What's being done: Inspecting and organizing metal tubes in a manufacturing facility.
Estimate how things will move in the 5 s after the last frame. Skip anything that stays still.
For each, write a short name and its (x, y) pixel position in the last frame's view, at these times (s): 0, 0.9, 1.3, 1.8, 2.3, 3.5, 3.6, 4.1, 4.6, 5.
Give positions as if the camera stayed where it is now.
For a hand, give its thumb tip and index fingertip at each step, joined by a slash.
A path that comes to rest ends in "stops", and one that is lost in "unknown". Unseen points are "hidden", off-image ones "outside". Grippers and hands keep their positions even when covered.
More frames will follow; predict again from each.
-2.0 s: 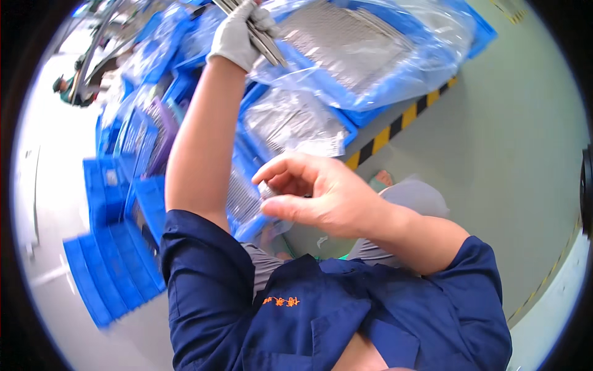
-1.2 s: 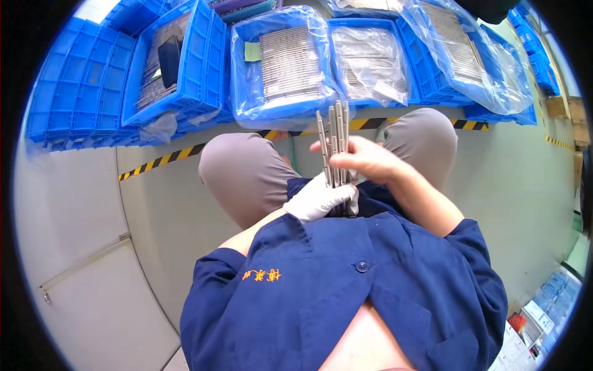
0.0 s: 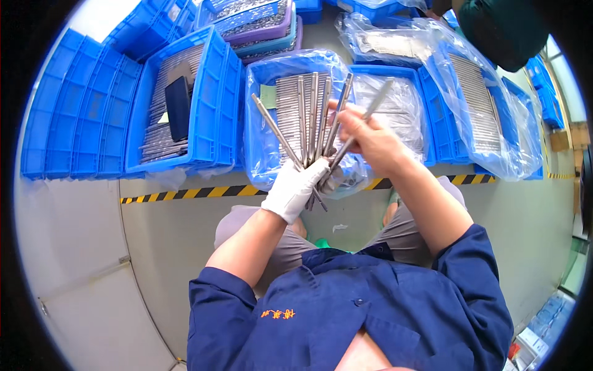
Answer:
bundle of metal tubes: (317, 141) (356, 160) (410, 100) (326, 172) (381, 241) (367, 169) (340, 150) (321, 126) (328, 133) (327, 133)
round metal ring gauge: hidden hidden hidden hidden (388, 143) (401, 119) (401, 118) (399, 108) (395, 98) (391, 107)
left hand: (328, 157)/(333, 155) (352, 196)/(363, 192) (342, 170)/(353, 176) (338, 158)/(345, 163) (393, 266)/(395, 257) (375, 206)/(369, 217) (347, 181)/(350, 185) (327, 154)/(327, 162) (331, 168)/(329, 178) (334, 171)/(332, 180)
right hand: (341, 115)/(328, 112) (369, 104)/(350, 124) (424, 75)/(415, 83) (329, 207)/(317, 190) (378, 119)/(347, 127) (381, 113)/(367, 133) (407, 82)/(387, 93) (364, 154)/(347, 149) (403, 96)/(385, 80) (388, 113)/(383, 92)

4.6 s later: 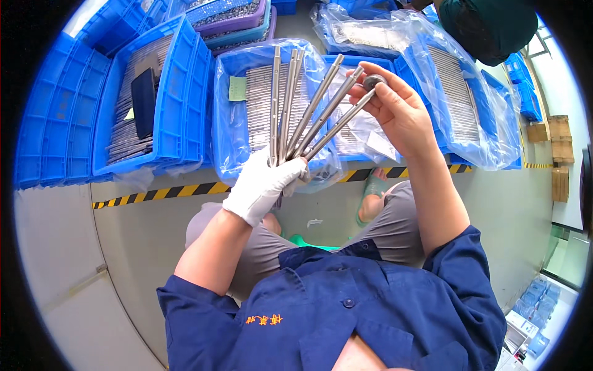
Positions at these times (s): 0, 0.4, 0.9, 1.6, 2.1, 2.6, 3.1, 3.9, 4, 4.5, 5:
bundle of metal tubes: (300, 122) (299, 122) (303, 135) (311, 141) (314, 144) (322, 163) (324, 168) (329, 172) (331, 175) (346, 201) (351, 211)
round metal ring gauge: (374, 83) (370, 93) (385, 101) (380, 97) (368, 110) (369, 95) (375, 115) (377, 122) (379, 127) (379, 124) (385, 133)
left hand: (304, 159)/(302, 170) (307, 163)/(306, 173) (296, 173)/(294, 173) (302, 178)/(298, 172) (308, 179)/(302, 171) (313, 184)/(309, 186) (313, 189)/(310, 195) (320, 198)/(312, 204) (321, 200)/(314, 206) (332, 225)/(327, 220) (336, 236)/(336, 224)
right hand: (383, 81)/(363, 65) (367, 99)/(361, 77) (393, 112)/(373, 84) (386, 102)/(368, 86) (366, 122)/(356, 102) (377, 97)/(360, 88) (375, 128)/(367, 109) (379, 140)/(366, 115) (383, 136)/(371, 113) (382, 136)/(366, 115) (393, 142)/(374, 116)

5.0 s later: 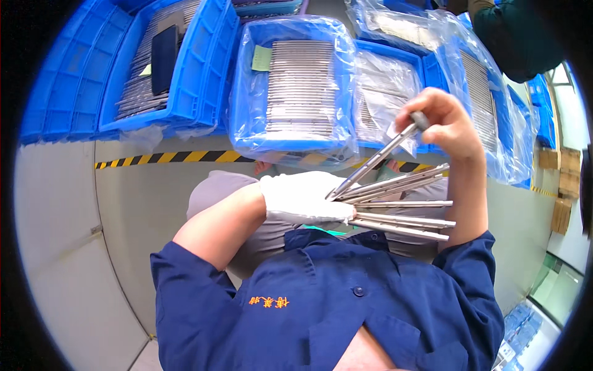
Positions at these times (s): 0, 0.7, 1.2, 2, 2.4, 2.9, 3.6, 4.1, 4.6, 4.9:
bundle of metal tubes: (372, 195) (345, 170) (392, 116) (322, 101) (328, 98) (323, 102) (332, 109) (342, 117) (337, 117) (354, 140)
round metal ring gauge: (420, 122) hidden hidden hidden (419, 72) (409, 79) (425, 104) (426, 95) (419, 99) (415, 90)
left hand: (355, 218)/(354, 206) (351, 149)/(360, 171) (348, 117)/(372, 141) (333, 128)/(334, 134) (327, 134)/(328, 145) (327, 140)/(326, 147) (329, 146)/(321, 154) (336, 155)/(330, 160) (332, 149)/(328, 158) (343, 162)/(338, 166)
right hand: (426, 132)/(411, 103) (345, 147)/(345, 143) (377, 105)/(374, 110) (381, 119)/(365, 105) (427, 74)/(413, 55) (411, 86)/(405, 62) (425, 116)/(417, 88) (432, 98)/(415, 84) (423, 102)/(412, 88) (424, 92)/(408, 80)

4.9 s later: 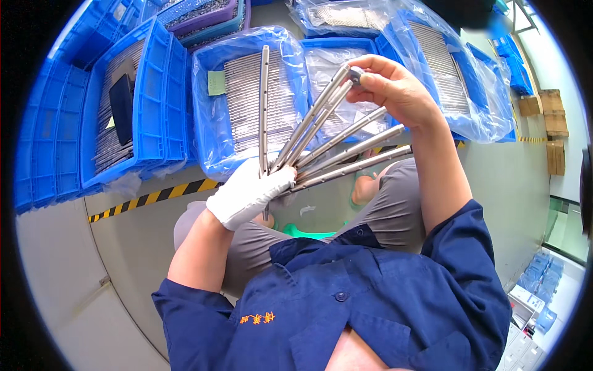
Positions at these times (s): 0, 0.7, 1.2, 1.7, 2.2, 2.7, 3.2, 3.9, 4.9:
bundle of metal tubes: (306, 144) (312, 157) (315, 154) (340, 190) (315, 168) (240, 108) (255, 109) (257, 112) (303, 90)
round metal ring gauge: (357, 76) (367, 82) (387, 70) (365, 98) (400, 51) (404, 64) (407, 71) (397, 77) (352, 104)
left hand: (297, 168)/(298, 173) (307, 179)/(302, 188) (313, 186)/(307, 189) (328, 220)/(331, 196) (308, 194)/(309, 168) (229, 147)/(239, 134) (261, 144)/(267, 131) (267, 141)/(265, 134) (237, 139)/(224, 134)
right hand: (365, 75)/(349, 67) (378, 85)/(354, 72) (382, 81)/(366, 66) (373, 107)/(350, 87) (408, 58)/(389, 45) (404, 65)/(393, 51) (411, 69)/(398, 59) (399, 79)/(391, 65) (352, 119)/(349, 95)

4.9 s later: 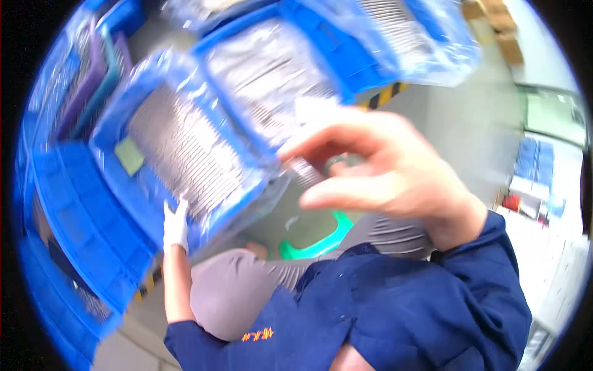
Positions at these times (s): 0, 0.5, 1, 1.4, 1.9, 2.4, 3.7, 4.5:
round metal ring gauge: (306, 173) (377, 252) (486, 169) (486, 153) (485, 146) (486, 139) hidden hidden
bundle of metal tubes: hidden hidden hidden (399, 35) (397, 35) (400, 33) outside (378, 114)
left hand: (183, 199)/(168, 196) (173, 141)/(160, 127) (397, 21)/outside (405, 49)/(399, 26) (408, 49)/(396, 27) (406, 43)/(401, 26) outside (222, 226)/(332, 175)
right hand: (317, 202)/(294, 155) (380, 282)/(367, 247) (488, 194)/(487, 163) (493, 169)/(484, 146) (494, 159)/(481, 138) (496, 153)/(482, 134) (456, 117)/(437, 96) (367, 36)/(362, 53)

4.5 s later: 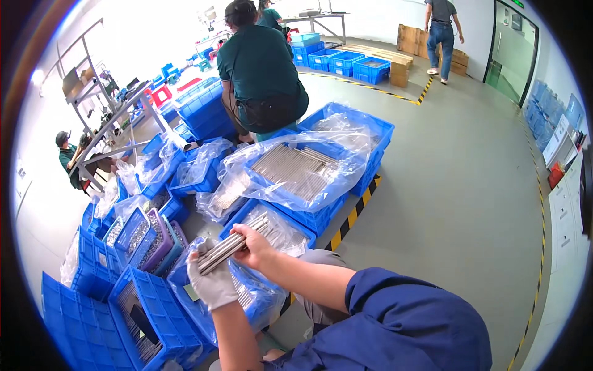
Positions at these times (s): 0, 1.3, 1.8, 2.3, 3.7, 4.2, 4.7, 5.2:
round metal ring gauge: hidden hidden (205, 247) (209, 251) (219, 269) (219, 262) (217, 256) (218, 261)
bundle of metal tubes: (232, 246) (198, 293) (196, 296) (201, 298) (209, 303) (217, 304) (221, 306) (226, 305)
left hand: (188, 256)/(194, 252) (212, 307)/(216, 308) (211, 310)/(216, 313) (217, 312)/(221, 312) (221, 319)/(227, 323) (225, 320)/(232, 322) (229, 323)/(236, 324) (232, 322)/(239, 324)
right hand: (235, 223)/(233, 230) (233, 287)/(224, 292) (207, 243)/(198, 242) (209, 256)/(202, 248) (225, 275)/(213, 265) (219, 263)/(214, 261) (219, 257)/(211, 253) (221, 268)/(213, 260)

